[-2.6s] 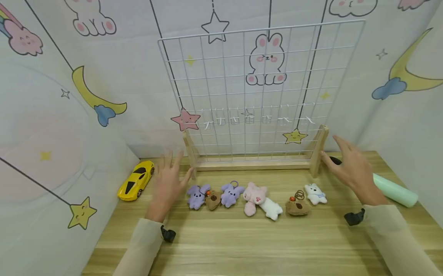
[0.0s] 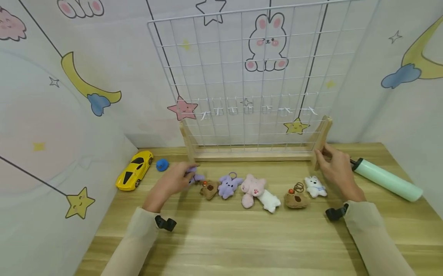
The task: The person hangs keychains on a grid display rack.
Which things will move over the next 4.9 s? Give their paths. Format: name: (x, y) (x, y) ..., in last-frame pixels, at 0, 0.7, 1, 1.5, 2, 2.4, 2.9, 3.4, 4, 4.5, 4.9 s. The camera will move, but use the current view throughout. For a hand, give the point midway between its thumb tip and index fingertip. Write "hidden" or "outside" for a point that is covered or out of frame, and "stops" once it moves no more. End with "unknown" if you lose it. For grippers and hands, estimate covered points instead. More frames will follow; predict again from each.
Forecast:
purple plush keychain: (195, 176) (193, 177) (188, 177) (186, 180) (179, 182) (177, 193) (179, 193) (182, 166) (196, 149) (200, 139) (200, 140)
left hand: (195, 168) (188, 171) (187, 176) (190, 176) (183, 179) (188, 182) (182, 188) (188, 163) (195, 139) (197, 130) (197, 131)

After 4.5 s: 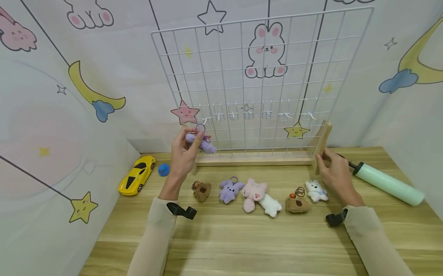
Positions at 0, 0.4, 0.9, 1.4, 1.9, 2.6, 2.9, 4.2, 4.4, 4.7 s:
purple plush keychain: (201, 143) (203, 144) (204, 140) (204, 130) stops
brown capybara plush keychain: (202, 192) (202, 192) (202, 192) (202, 192) (202, 192) (202, 192) (201, 192) (204, 192) (200, 174) (208, 171)
left hand: (198, 134) (198, 136) (199, 128) (195, 126) (200, 172) (194, 188) (193, 183) (196, 175) (197, 167) (201, 157)

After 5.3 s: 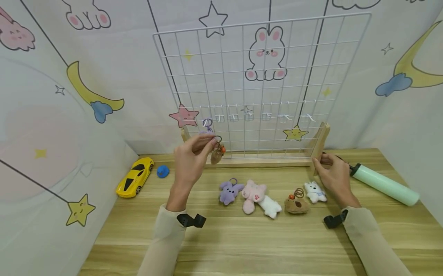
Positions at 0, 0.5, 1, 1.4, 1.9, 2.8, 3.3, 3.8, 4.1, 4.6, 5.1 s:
brown capybara plush keychain: (217, 153) (223, 143) (226, 141) (223, 140) stops
purple plush keychain: (230, 192) (230, 192) (230, 192) (230, 192) (230, 192) (229, 196) (229, 197) (229, 197) (230, 197) (234, 190) (234, 175)
left hand: (212, 139) (213, 124) (214, 122) (211, 125) (225, 156) (230, 178) (232, 182) (231, 182) (232, 182) (230, 170) (228, 156)

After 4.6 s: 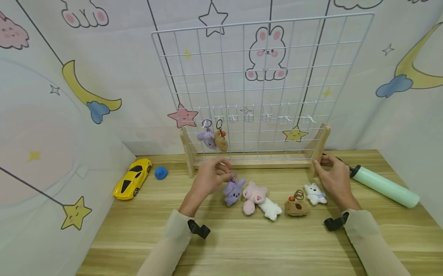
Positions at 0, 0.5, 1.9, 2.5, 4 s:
purple plush keychain: (233, 192) (234, 177) (238, 140) (238, 138) (233, 133)
left hand: (229, 172) (227, 157) (228, 121) (226, 127) (251, 188)

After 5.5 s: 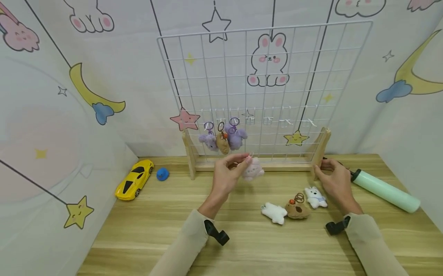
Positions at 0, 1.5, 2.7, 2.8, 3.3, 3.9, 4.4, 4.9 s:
pink plush keychain: (253, 169) (260, 143) (257, 140) (252, 136) stops
white plush keychain: (275, 213) (275, 213) (275, 213) (275, 213) (275, 213) (275, 212) (276, 214) (268, 202)
left hand: (246, 156) (246, 126) (244, 128) (241, 129) (260, 162) (264, 200) (264, 206) (258, 193)

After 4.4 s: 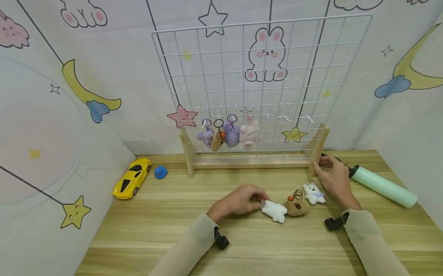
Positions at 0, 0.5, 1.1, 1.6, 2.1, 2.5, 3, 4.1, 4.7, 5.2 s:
white plush keychain: (275, 211) (267, 199) (253, 172) (256, 174) (250, 176) (250, 175) (266, 158) (272, 136) (267, 134) (267, 134)
left hand: (262, 203) (257, 191) (252, 176) (250, 167) (246, 165) (249, 163) (260, 145) (265, 123) (261, 129) (275, 159)

